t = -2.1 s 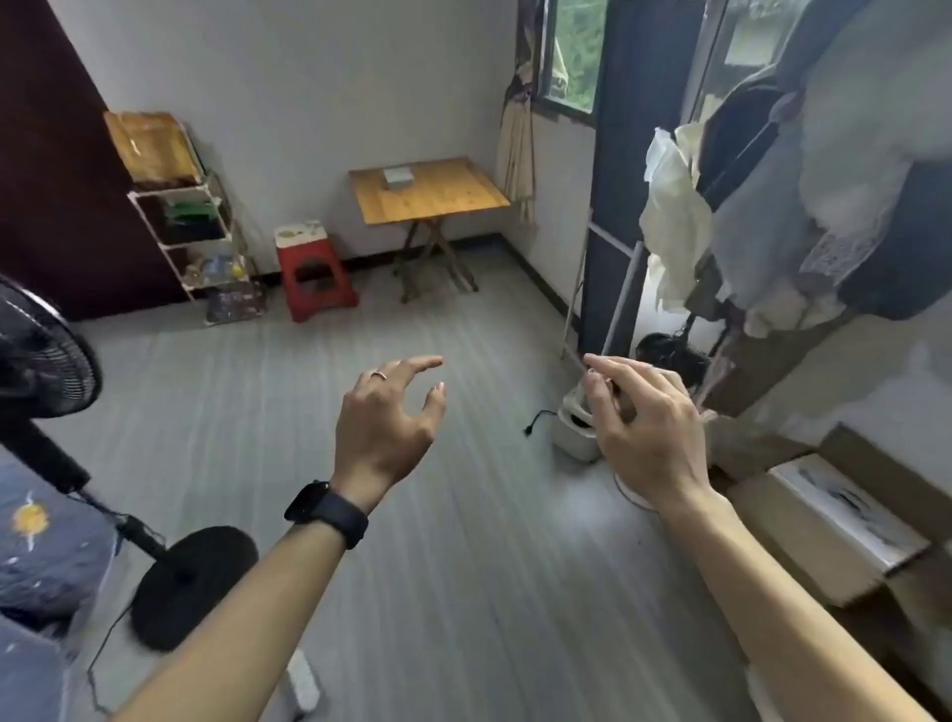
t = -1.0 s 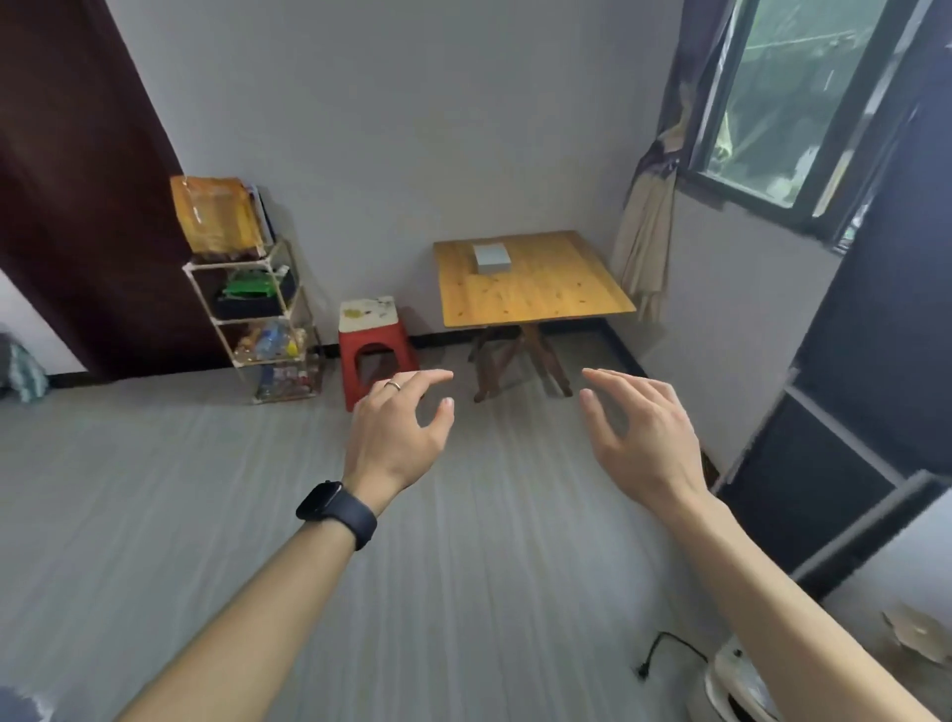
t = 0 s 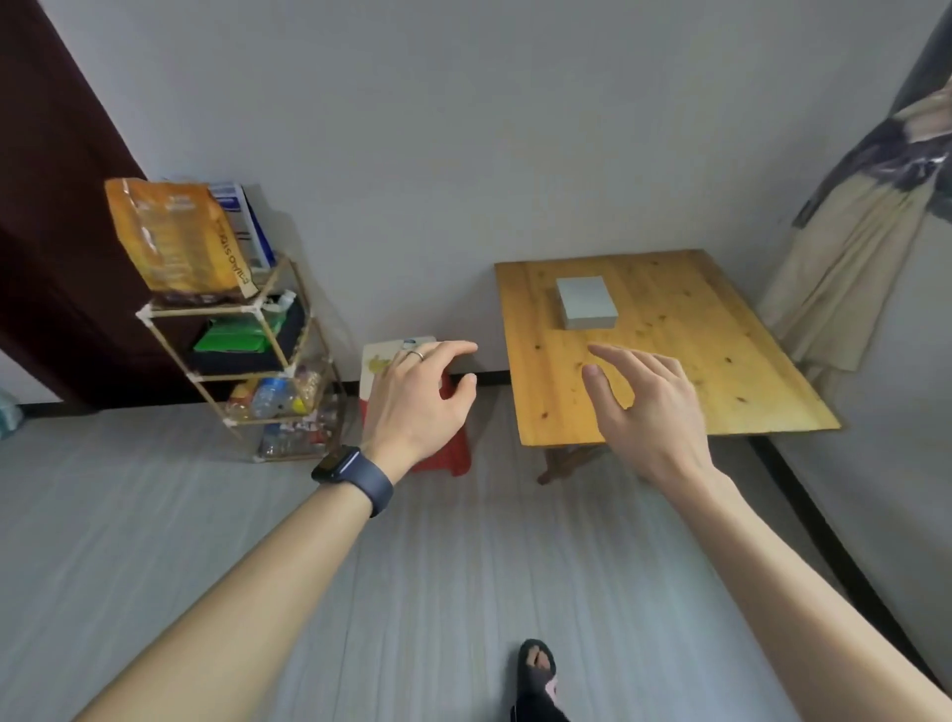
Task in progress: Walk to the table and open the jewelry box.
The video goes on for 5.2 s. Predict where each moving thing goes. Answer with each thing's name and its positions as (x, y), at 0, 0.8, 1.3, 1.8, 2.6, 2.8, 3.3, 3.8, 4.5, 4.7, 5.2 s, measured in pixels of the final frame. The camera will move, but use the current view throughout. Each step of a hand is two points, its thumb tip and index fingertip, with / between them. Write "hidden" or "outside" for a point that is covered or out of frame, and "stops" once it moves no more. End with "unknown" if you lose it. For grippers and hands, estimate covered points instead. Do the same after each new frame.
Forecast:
left hand: (466, 375)/(471, 347) (447, 197)/(452, 187) (532, 184)/(540, 178) (580, 203)/(590, 202) (570, 284)/(585, 281) (568, 282)/(583, 279) (555, 291)/(570, 279) (556, 291)/(571, 279) (567, 265)/(577, 260) (584, 251)/(593, 246) (609, 257)/(623, 243)
right hand: (593, 367)/(590, 344) (508, 196)/(514, 194) (571, 194)/(580, 197) (603, 212)/(613, 220) (567, 301)/(588, 309) (560, 302)/(582, 307) (556, 305)/(579, 307) (557, 298)/(577, 306) (570, 305)/(590, 311) (572, 314)/(589, 314) (570, 311)/(590, 321)

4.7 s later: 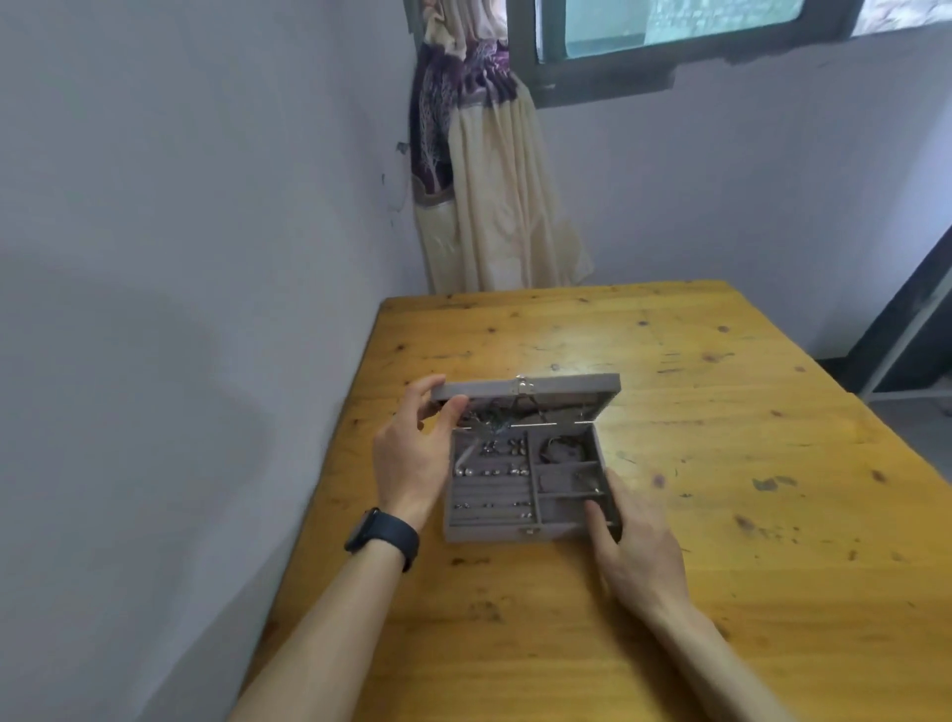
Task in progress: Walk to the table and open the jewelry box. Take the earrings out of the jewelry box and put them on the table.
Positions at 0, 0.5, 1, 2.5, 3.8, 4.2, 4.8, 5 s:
gray jewelry box: (528, 456) (523, 431) stops
turquoise feather earring: hidden (475, 375) (475, 375) hidden hidden hidden (414, 435) (371, 503)
turquoise feather earring: hidden (494, 374) (494, 374) hidden (517, 410) (517, 414) (522, 417) (492, 474)
left hand: (465, 397)/(446, 377) (450, 374)/(436, 332) (461, 410)/(440, 360) (465, 364)/(463, 364) (467, 356)/(469, 360) (472, 342)/(472, 350) (402, 390)/(402, 391) (368, 452)/(352, 447)
right hand: (590, 503)/(598, 462) (592, 504)/(606, 468) (596, 504)/(606, 467) (477, 354)/(478, 358) (535, 395)/(538, 400) (533, 397)/(536, 401) (514, 379)/(515, 378) (481, 435)/(475, 423)

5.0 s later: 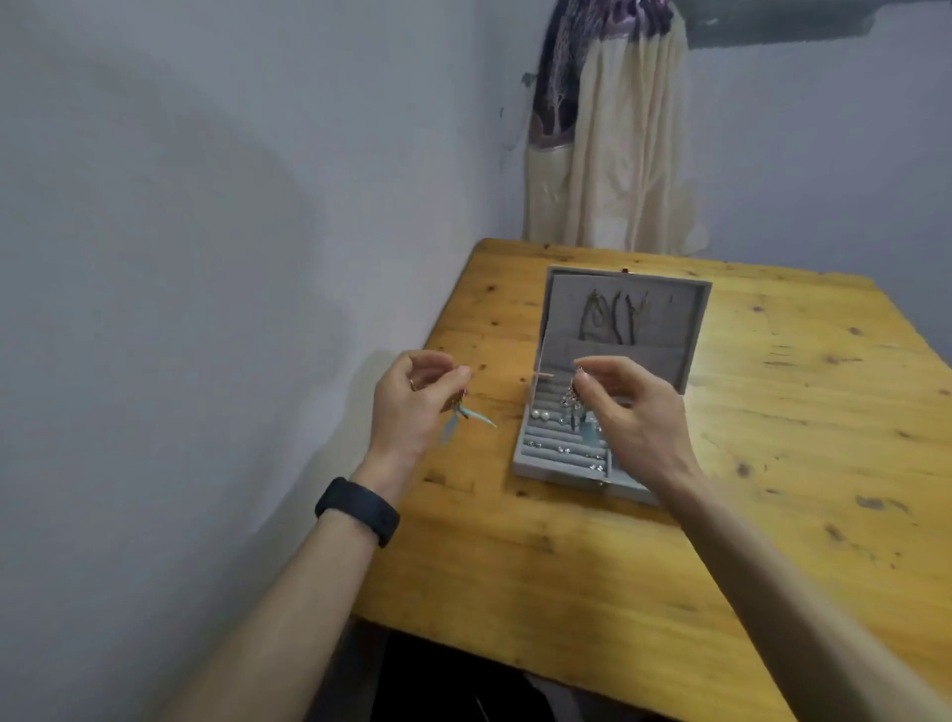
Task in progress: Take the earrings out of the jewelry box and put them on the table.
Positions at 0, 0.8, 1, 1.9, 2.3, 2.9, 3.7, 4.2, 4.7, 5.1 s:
turquoise feather earring: (461, 417) (404, 549) (403, 530) (419, 511) (418, 520) (419, 510) stops
turquoise feather earring: (583, 417) (451, 560) (449, 545) (466, 536) (458, 534) (475, 542) stops
pearl stud earring: (535, 414) (535, 414) (535, 414) (535, 414) (535, 414) (535, 414) (536, 411) (535, 408) (514, 504) (515, 505)
pearl stud earring: (544, 415) (544, 415) (544, 415) (544, 415) (544, 415) (544, 415) (546, 413) (556, 410) (536, 510) (531, 508)
left hand: (466, 370)/(452, 363) (439, 488)/(436, 465) (448, 474)/(447, 451) (446, 501)/(443, 475) (437, 513)/(441, 481) (439, 493)/(451, 472) (541, 402)/(544, 389) (537, 403)/(537, 399) (519, 503)/(514, 494) (519, 507)/(514, 491)
right hand: (579, 377)/(575, 365) (457, 505)/(452, 496) (456, 487)/(450, 483) (474, 478)/(473, 468) (465, 511)/(471, 500) (481, 518)/(479, 496) (549, 409)/(550, 400) (555, 408)/(554, 402) (527, 513)/(533, 506) (524, 514)/(532, 498)

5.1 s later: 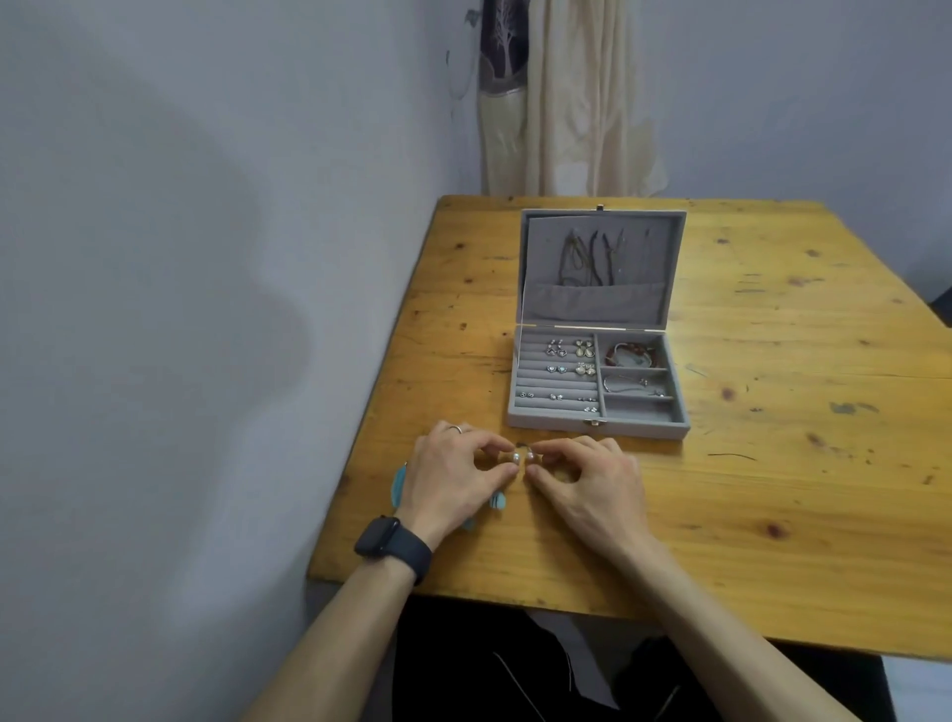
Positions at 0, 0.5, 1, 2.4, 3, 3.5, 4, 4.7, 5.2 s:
pearl stud earring: (515, 457) (519, 454) (518, 453) (533, 444) stops
pearl stud earring: (531, 457) (526, 454) (527, 454) (535, 434) stops
crystal dangle earring: (550, 348) (550, 348) (550, 348) hidden (556, 340) (559, 434) (572, 475) (579, 462) (573, 465)
crystal dangle earring: (561, 348) (561, 348) (561, 348) hidden (564, 342) (598, 424) (589, 467) stops
left hand: (520, 457)/(513, 443) (520, 449)/(514, 444) (517, 449)/(511, 440) (557, 321)/(547, 325) (557, 323)/(552, 326) (561, 419)/(559, 420) (580, 451)/(572, 455) (579, 451)/(565, 435) (575, 437)/(574, 417)
right hand: (527, 463)/(532, 447) (527, 450)/(531, 443) (527, 451)/(532, 441) (568, 329)/(567, 330) (566, 331)/(562, 333) (607, 429)/(602, 416) (597, 461)/(587, 452) (596, 470)/(596, 454) (603, 465)/(600, 450)

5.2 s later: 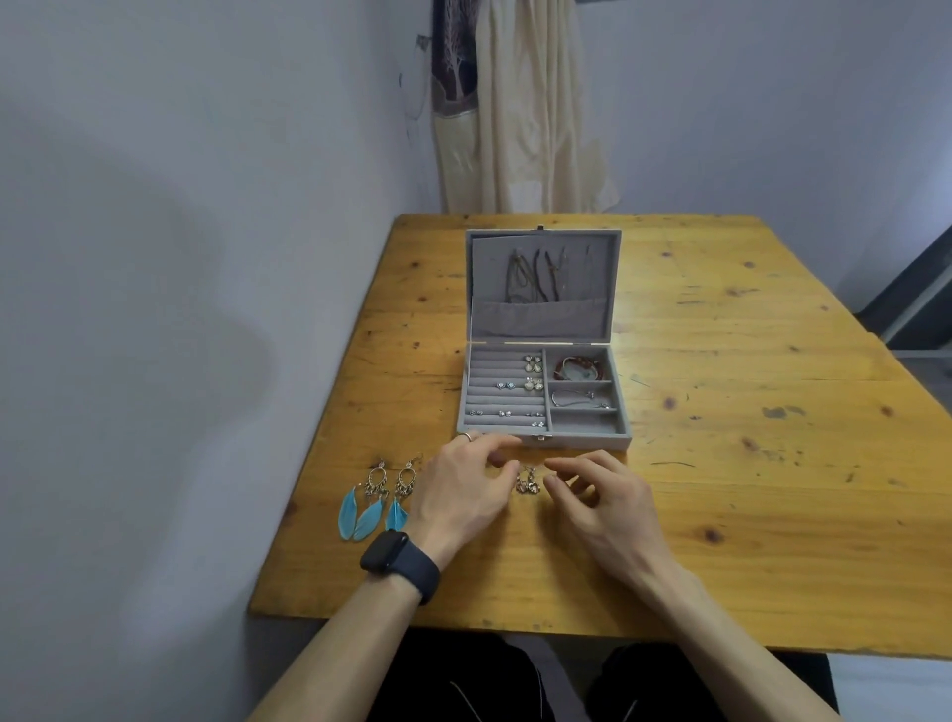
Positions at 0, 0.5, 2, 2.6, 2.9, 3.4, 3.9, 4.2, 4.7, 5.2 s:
gold teardrop earring: (528, 363) (528, 363) (540, 351) (590, 520) (584, 496) (580, 485) stops
gold teardrop earring: (537, 363) (537, 363) (609, 486) (598, 519) (596, 495) (595, 485) stops
left hand: (518, 454)/(519, 435) (520, 339)/(520, 334) (539, 345)/(534, 347) (590, 501)/(587, 501) (591, 475)/(586, 474) (589, 462)/(586, 457) (542, 403)/(543, 404) (484, 373)/(485, 364) (503, 380)/(501, 374) (507, 383)/(504, 380)
right hand: (547, 480)/(544, 466) (547, 359)/(543, 354) (615, 488)/(613, 483) (608, 511)/(603, 512) (600, 482)/(594, 481) (596, 474)/(593, 465) (601, 446)/(598, 433) (550, 392)/(549, 384) (510, 387)/(510, 385) (508, 380)/(512, 378)

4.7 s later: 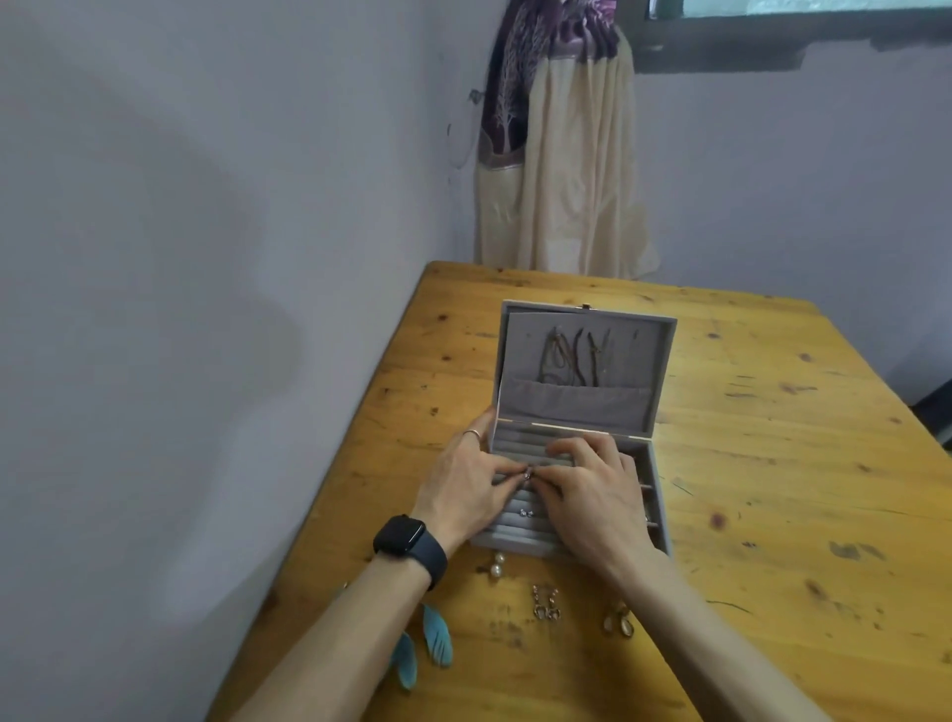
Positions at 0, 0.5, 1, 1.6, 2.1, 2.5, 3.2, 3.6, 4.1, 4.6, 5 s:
small crystal stud earring: (527, 475) (529, 480) (485, 614) (478, 637) (480, 631) (481, 636) (481, 636) (481, 636) hidden hidden hidden
small crystal stud earring: (533, 476) (537, 479) (499, 620) (494, 634) (492, 632) (493, 636) (493, 636) (493, 636) hidden hidden hidden
flower-shaped stud earring: (557, 479) (557, 479) (557, 479) (557, 479) (557, 479) (557, 479) (560, 474) (549, 483) (527, 642) (533, 656) (532, 657)
flower-shaped stud earring: (567, 481) (567, 481) (567, 481) (567, 481) (567, 481) (567, 481) (569, 476) (588, 488) (555, 657) (543, 653) (546, 653)
left hand: (529, 471)/(526, 461) (533, 477)/(530, 471) (489, 605)/(487, 599) (480, 627)/(476, 616) (479, 627)/(482, 614) (503, 533)/(514, 500) (563, 463)/(557, 458) (551, 480)/(547, 477) (532, 632)/(528, 621) (536, 648)/(536, 628) (537, 649)/(534, 623)
right hand: (536, 478)/(536, 474) (535, 472)/(538, 469) (500, 632)/(504, 627) (489, 643)/(497, 621) (496, 644)/(497, 626) (580, 549)/(578, 532) (570, 476)/(560, 467) (587, 490)/(586, 487) (561, 666)/(559, 662) (552, 656)/(552, 646) (551, 659)/(550, 640)

